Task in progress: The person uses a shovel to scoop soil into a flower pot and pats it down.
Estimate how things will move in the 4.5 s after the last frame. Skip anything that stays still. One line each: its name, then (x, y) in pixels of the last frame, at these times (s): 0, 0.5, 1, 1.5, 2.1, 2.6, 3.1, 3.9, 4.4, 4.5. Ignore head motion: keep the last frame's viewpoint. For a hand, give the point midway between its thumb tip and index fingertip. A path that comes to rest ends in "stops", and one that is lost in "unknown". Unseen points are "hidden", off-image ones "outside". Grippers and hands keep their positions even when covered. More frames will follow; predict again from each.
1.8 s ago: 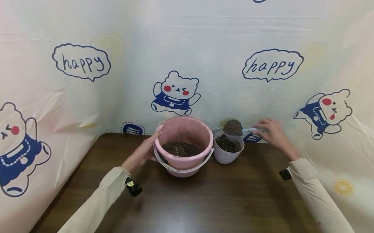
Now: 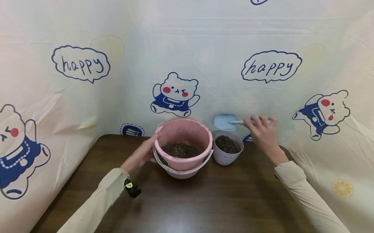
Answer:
small light blue shovel: (233, 122) (216, 122) (202, 125) (195, 134) (195, 142) (193, 144) (189, 150) (188, 151) (183, 150) (183, 149)
right hand: (241, 121) (223, 119) (207, 122) (196, 129) (192, 131) (187, 132) (183, 145) (184, 147) (181, 145) (181, 144)

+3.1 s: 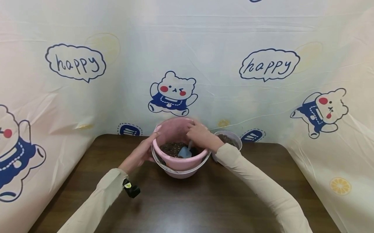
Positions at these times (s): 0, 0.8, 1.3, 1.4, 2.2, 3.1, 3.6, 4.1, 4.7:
small light blue shovel: (187, 150) (187, 151) (182, 150) (181, 148) (178, 144) (186, 132) (190, 129) (198, 127) (211, 123)
right hand: (181, 145) (182, 146) (179, 145) (179, 144) (179, 138) (188, 129) (193, 127) (201, 126) (215, 123)

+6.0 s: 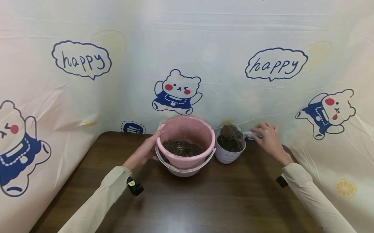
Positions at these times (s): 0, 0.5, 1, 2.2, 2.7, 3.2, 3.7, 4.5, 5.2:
small light blue shovel: (242, 134) (242, 131) (244, 127) (226, 118) (205, 122) (195, 133) (187, 142) (189, 144) (184, 145)
right hand: (244, 134) (246, 129) (252, 127) (234, 118) (211, 121) (198, 128) (188, 133) (189, 135) (184, 142)

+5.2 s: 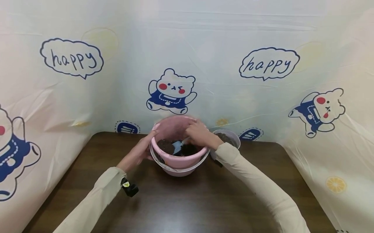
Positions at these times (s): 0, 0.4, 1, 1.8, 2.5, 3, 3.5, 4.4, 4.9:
small light blue shovel: (179, 145) (176, 144) (176, 144) (175, 142) (182, 134) (190, 128) (203, 125) (225, 125) (234, 132)
right hand: (179, 142) (176, 140) (176, 143) (177, 139) (184, 132) (194, 128) (206, 126) (229, 126) (238, 132)

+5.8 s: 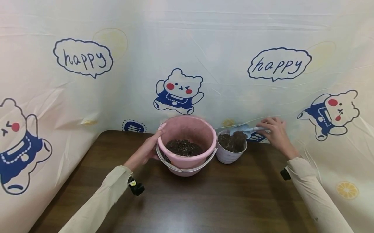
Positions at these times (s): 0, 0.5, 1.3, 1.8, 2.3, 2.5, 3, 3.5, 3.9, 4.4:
small light blue shovel: (247, 130) (247, 125) (242, 137) (243, 138) (242, 138) (240, 137) (237, 139) (244, 136) (244, 136) (248, 131)
right hand: (253, 129) (254, 124) (247, 136) (248, 137) (247, 137) (245, 138) (242, 141) (249, 134) (248, 133) (251, 126)

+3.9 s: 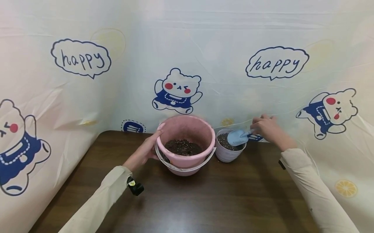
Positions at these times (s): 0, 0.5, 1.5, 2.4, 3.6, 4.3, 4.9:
small light blue shovel: (243, 135) (246, 130) (236, 138) (233, 139) (231, 118) (206, 127) (190, 139)
right hand: (247, 133) (249, 125) (239, 134) (236, 138) (239, 118) (210, 124) (191, 134)

